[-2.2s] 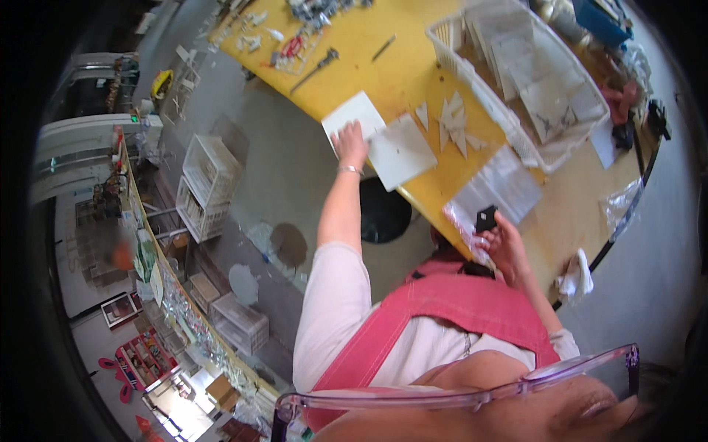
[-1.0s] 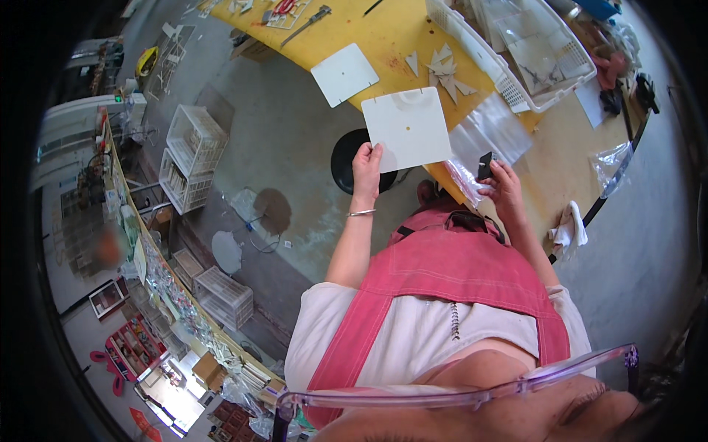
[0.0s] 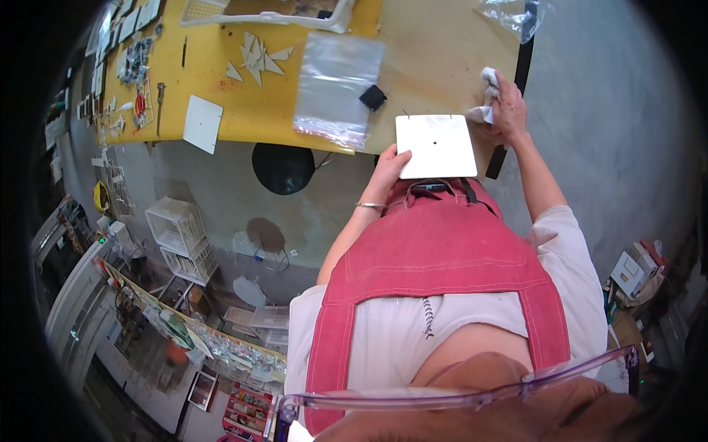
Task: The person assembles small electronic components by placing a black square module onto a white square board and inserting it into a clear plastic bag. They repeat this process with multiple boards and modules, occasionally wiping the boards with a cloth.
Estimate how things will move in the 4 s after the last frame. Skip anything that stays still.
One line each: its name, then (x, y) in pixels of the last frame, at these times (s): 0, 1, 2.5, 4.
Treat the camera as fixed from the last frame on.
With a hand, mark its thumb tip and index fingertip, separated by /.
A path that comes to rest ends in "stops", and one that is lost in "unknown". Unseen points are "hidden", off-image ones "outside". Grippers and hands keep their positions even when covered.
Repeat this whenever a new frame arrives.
white square board: (435, 144) (447, 146) (451, 148) (429, 116)
white cloth: (487, 97) (479, 124) (492, 130) (491, 119)
left hand: (410, 151)/(412, 147) (430, 153)/(428, 151) (434, 153)/(432, 151) (415, 152)/(427, 134)
right hand: (495, 99)/(491, 78) (442, 126)/(439, 118) (471, 131)/(471, 126) (494, 110)/(493, 101)

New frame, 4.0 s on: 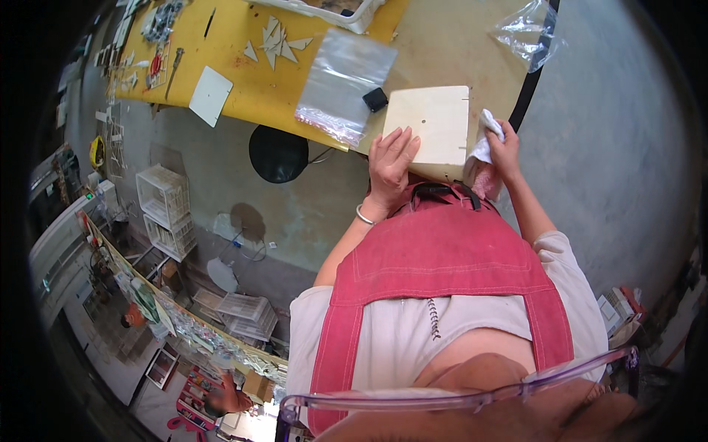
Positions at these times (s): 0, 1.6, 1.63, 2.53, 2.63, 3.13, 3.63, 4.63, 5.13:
white square board: (425, 124) (437, 114) (437, 114) (437, 114) (437, 114) (437, 114) (437, 114) (430, 128) (299, 183)
white square board: (210, 96) (213, 97) (217, 93) (240, 174) (260, 168) (409, 139) (242, 121) (240, 96) (240, 96)
white cloth: (486, 138) (463, 126) (461, 129) (460, 147) (466, 151) (491, 161) (489, 104) (502, 109) (502, 109)
left hand: (405, 156)/(420, 140) (225, 116)/(220, 123) (226, 114)/(224, 120) (290, 138)/(291, 156) (313, 139)/(313, 157) (358, 139)/(370, 145) (244, 150)/(251, 144) (416, 141)/(418, 143) (286, 203)/(289, 196)
right hand: (489, 130)/(490, 123) (463, 125)/(463, 109) (461, 126)/(462, 110) (471, 144)/(467, 127) (480, 149)/(476, 133) (505, 158)/(506, 144) (498, 104)/(500, 77) (446, 113)/(454, 106) (384, 113)/(373, 89)

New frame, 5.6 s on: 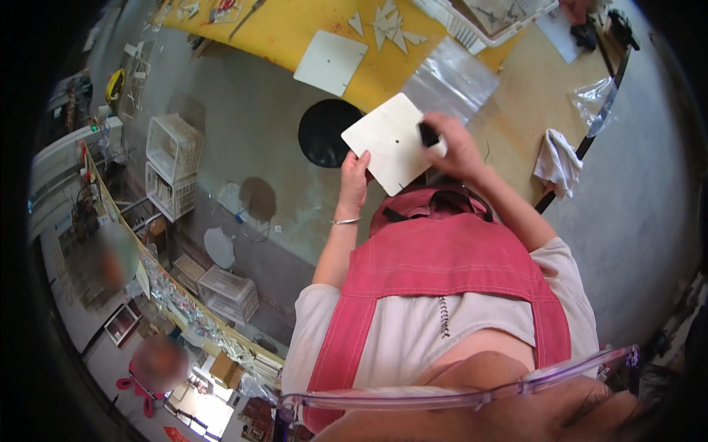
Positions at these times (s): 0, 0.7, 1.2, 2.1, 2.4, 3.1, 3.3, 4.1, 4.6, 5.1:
white square board: (396, 141) (379, 115) (388, 114) (375, 106) (373, 108) (371, 111) (371, 109) (376, 152) (393, 159) (397, 145)
black square module: (428, 134) (390, 117) (391, 110) (372, 107) (371, 109) (368, 114) (373, 109) (374, 154) (395, 159) (398, 142)
small white triangular pieces: hidden hidden hidden hidden hidden (398, 38) (374, 69) (367, 136) (392, 142) (388, 128)
left hand: (367, 152)/(371, 144) (359, 119)/(380, 107) (381, 116)/(386, 102) (360, 123)/(359, 110) unknown
right hand: (428, 150)/(427, 119) (401, 131)/(393, 100) (404, 128)/(392, 102) (407, 32)/(394, 25) (415, 30)/(407, 26) (398, 34)/(396, 30) (389, 60)/(384, 58) (433, 138)/(434, 120) (432, 135)/(435, 133) (444, 152)/(445, 149)

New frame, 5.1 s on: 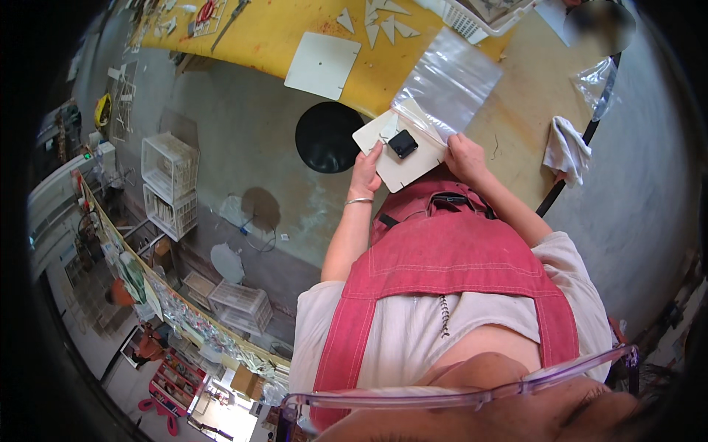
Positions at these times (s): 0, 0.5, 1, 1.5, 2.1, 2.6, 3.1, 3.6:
white square board: (402, 146) (402, 148) (383, 130) (384, 124) (379, 119) (383, 124) (390, 122) (399, 126)
black square module: (403, 144) (403, 142) (386, 126) (386, 120) (381, 116) (384, 118) (392, 116) (404, 124)
small white triangular pieces: (391, 128) (390, 129) (373, 111) (373, 107) (368, 103) (369, 107) (375, 104) (387, 109)
clear plastic bag: (447, 88) (447, 87) (420, 70) (420, 66) (425, 76) (428, 82) (429, 85) (436, 86)
left hand: (380, 142)/(384, 134) (380, 145)/(382, 135) (364, 129)/(366, 120) (363, 122)/(366, 114) (360, 121)/(364, 113) (364, 124)/(366, 116) (369, 122)/(371, 113) (382, 126)/(383, 117)
right hand: (451, 149)/(452, 146) (455, 149)/(456, 144) (432, 116)/(434, 104) (424, 112)/(427, 107) (428, 117)/(426, 105) (438, 118)/(441, 116) (431, 126)/(433, 121) (419, 115)/(418, 111)

